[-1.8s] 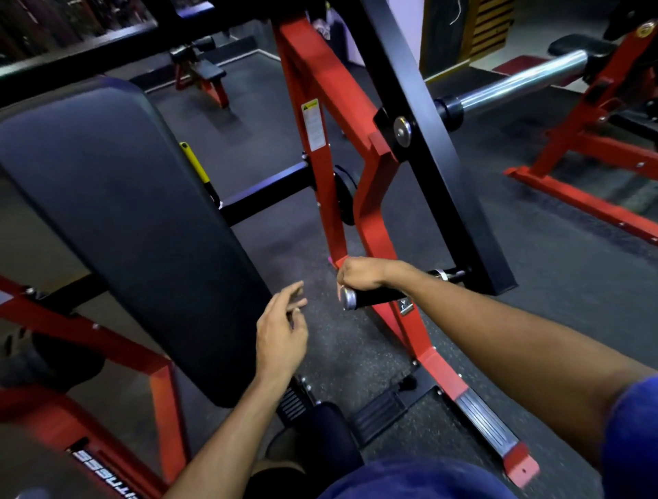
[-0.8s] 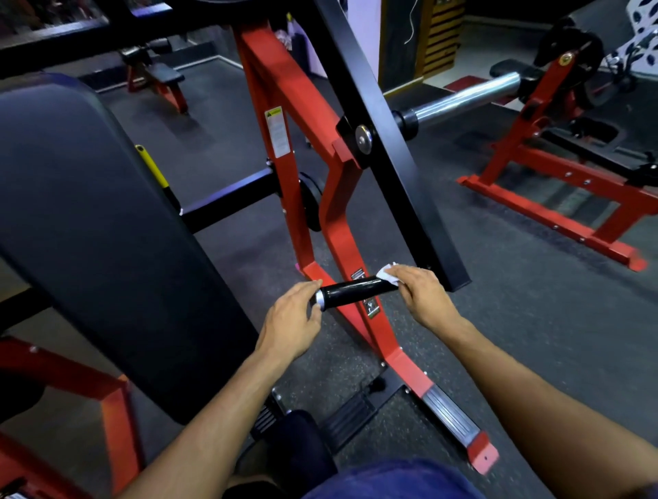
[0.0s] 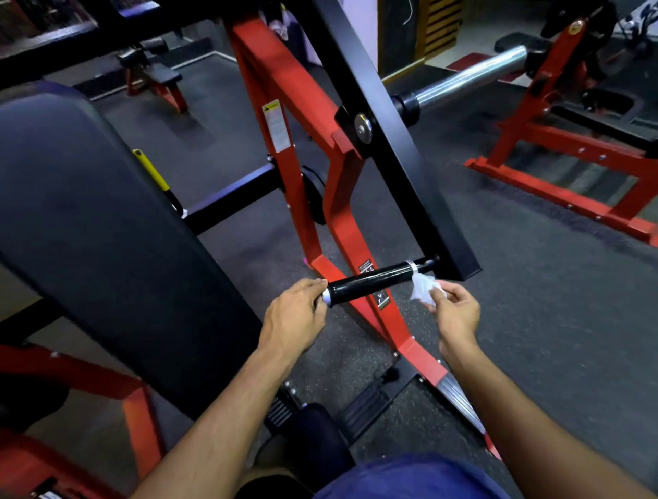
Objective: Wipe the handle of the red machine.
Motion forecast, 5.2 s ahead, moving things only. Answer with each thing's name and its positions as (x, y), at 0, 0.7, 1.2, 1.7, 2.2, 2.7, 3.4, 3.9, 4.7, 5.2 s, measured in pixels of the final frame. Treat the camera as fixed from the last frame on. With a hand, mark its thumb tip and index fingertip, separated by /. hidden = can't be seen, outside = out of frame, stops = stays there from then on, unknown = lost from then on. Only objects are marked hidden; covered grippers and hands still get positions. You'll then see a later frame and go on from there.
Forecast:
crumpled white wipe: (424, 288) (389, 273) (402, 266) (395, 294) (338, 312) (321, 270) (170, 434) outside outside outside
left hand: (322, 296)/(325, 281) (315, 299)/(325, 282) (311, 301)/(323, 284) (311, 301)/(324, 284) (313, 300)/(323, 285) (284, 322)/(294, 300) (101, 488)/(114, 451) outside outside outside
right hand: (430, 292)/(430, 286) (381, 278)/(375, 271) (405, 275)/(395, 271) (392, 295)/(395, 285) (337, 312)/(326, 293) (340, 283)/(321, 277) (196, 422)/(166, 439) outside outside outside

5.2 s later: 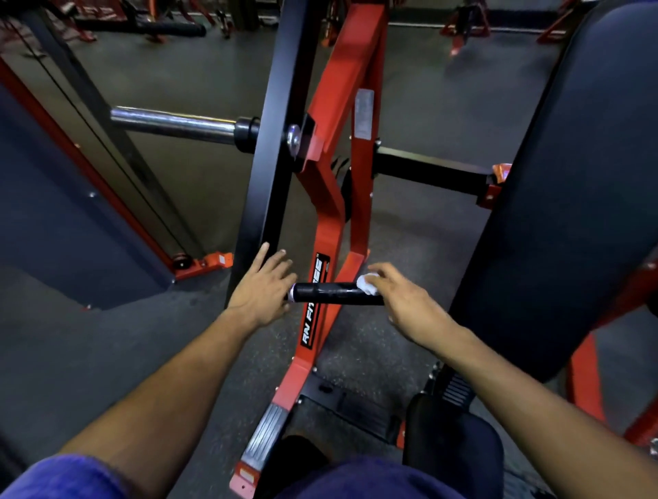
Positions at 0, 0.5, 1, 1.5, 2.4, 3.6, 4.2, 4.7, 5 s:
crumpled white wipe: (367, 284) (366, 288) (368, 285) (355, 289) (348, 284) (355, 285) (376, 283) (391, 284) (373, 306)
left hand: (287, 310)/(286, 279) (280, 294)/(271, 279) (276, 283)/(272, 278) (272, 285)/(271, 279) (271, 288)/(272, 279) (265, 290)/(272, 278) (260, 304)/(273, 287) stops
right hand: (393, 303)/(364, 288) (381, 288)/(379, 291) (381, 290)/(380, 295) (362, 293)/(361, 294) (360, 296)/(350, 299) (357, 280)/(353, 284) (382, 277)/(377, 281) (388, 296)/(386, 287) (383, 312)/(380, 307)

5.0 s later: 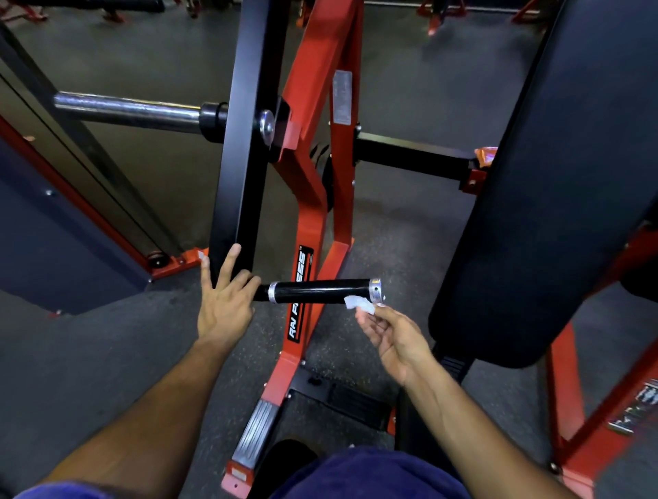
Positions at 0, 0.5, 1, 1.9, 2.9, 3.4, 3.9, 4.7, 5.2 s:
crumpled white wipe: (360, 303) (352, 309) (363, 275) (344, 279) (297, 289) (283, 297) (277, 294) (296, 281) (357, 281)
left hand: (240, 309)/(251, 286) (243, 311)/(251, 287) (241, 307)/(251, 287) (242, 304)/(251, 288) (243, 300)/(251, 289) (248, 287)/(254, 263) (243, 287)/(253, 272) (250, 297)/(256, 290) (246, 296)/(255, 289)
right hand: (370, 309)/(368, 304) (362, 308)/(359, 294) (370, 273)/(363, 271) (352, 276)/(353, 289) (304, 277)/(303, 280) (284, 288)/(284, 285) (283, 287)/(277, 289) (300, 277)/(310, 284) (361, 289)/(362, 293)

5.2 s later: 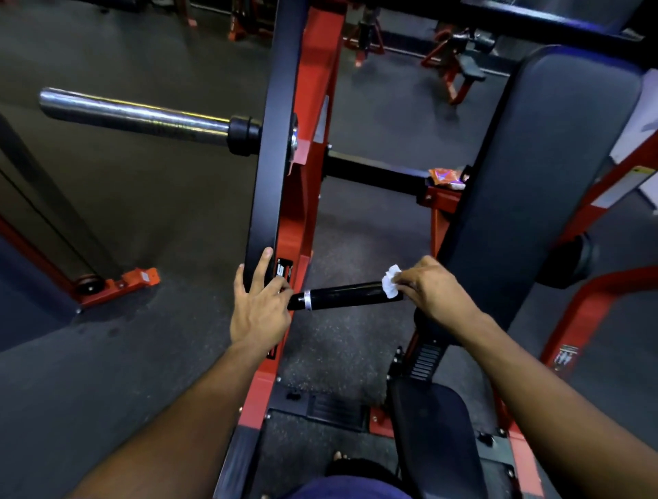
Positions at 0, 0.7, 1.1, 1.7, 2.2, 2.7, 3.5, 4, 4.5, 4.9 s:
crumpled white wipe: (392, 282) (405, 285) (413, 287) (394, 310) (329, 315) (372, 315) (363, 288) (379, 288) (393, 289) (396, 274)
left hand: (278, 306)/(285, 299) (278, 306)/(286, 299) (279, 306)/(286, 300) (276, 303)/(285, 297) (274, 303)/(285, 292) (274, 304)/(284, 295) (281, 300)/(284, 296) (281, 315)/(280, 300) (293, 325)/(285, 301) (297, 331)/(286, 302)
right hand: (398, 288)/(397, 291) (366, 306)/(364, 298) (409, 281)/(405, 281) (396, 304)/(395, 290) (329, 307)/(330, 296) (381, 312)/(379, 307) (360, 298)/(356, 291) (320, 308)/(324, 309) (397, 287)/(399, 289) (403, 277)/(400, 275)

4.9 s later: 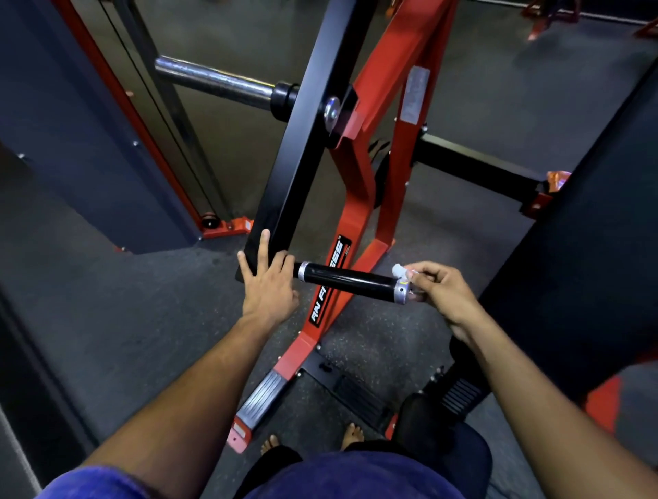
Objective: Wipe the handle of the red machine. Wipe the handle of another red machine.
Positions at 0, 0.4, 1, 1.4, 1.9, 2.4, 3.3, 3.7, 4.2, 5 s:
crumpled white wipe: (401, 274) (405, 290) (304, 272) (343, 272) (413, 332) outside hidden hidden hidden hidden
left hand: (291, 296)/(289, 267) (291, 300)/(289, 269) (279, 300)/(286, 259) (279, 305)/(284, 258) (290, 307)/(300, 254) (402, 393)/(442, 349) outside unknown
right hand: (410, 279)/(404, 276) (411, 294)/(405, 291) (316, 271)/(310, 273) (366, 281)/(356, 279) (423, 340)/(415, 335) outside unknown

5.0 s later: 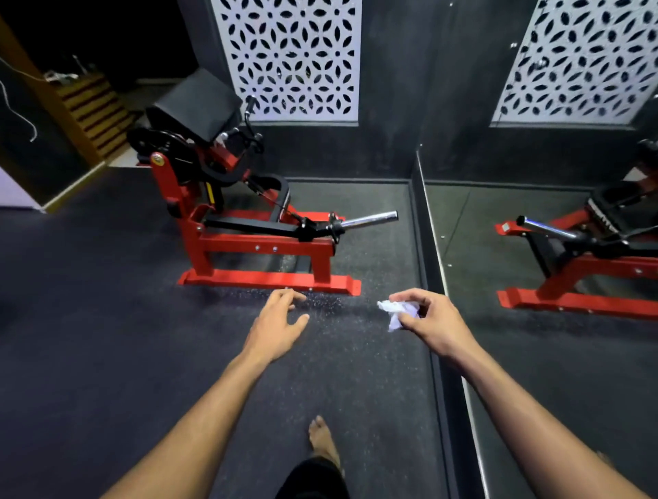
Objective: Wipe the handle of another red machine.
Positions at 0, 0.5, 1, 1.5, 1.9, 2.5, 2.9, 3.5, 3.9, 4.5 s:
crumpled white wipe: (399, 313) (393, 215) (417, 169) (377, 140) (342, 109) (324, 105) (317, 88) (289, 69) (269, 86) (254, 101)
left hand: (307, 311)/(307, 297) (319, 223)/(320, 217) (348, 184)/(349, 178) (333, 170)/(332, 166) (307, 139)/(305, 136) (316, 120)/(312, 119) (307, 106)/(302, 105) (266, 110)/(261, 110) (249, 125)/(243, 117) (231, 106)/(226, 99)
right hand: (400, 312)/(390, 299) (401, 211)/(390, 206) (417, 170)/(414, 163) (381, 138)/(375, 134) (342, 110)/(338, 106) (325, 106)/(322, 101) (319, 90)/(317, 85) (291, 70)/(289, 68) (272, 85)/(269, 84) (256, 99)/(252, 102)

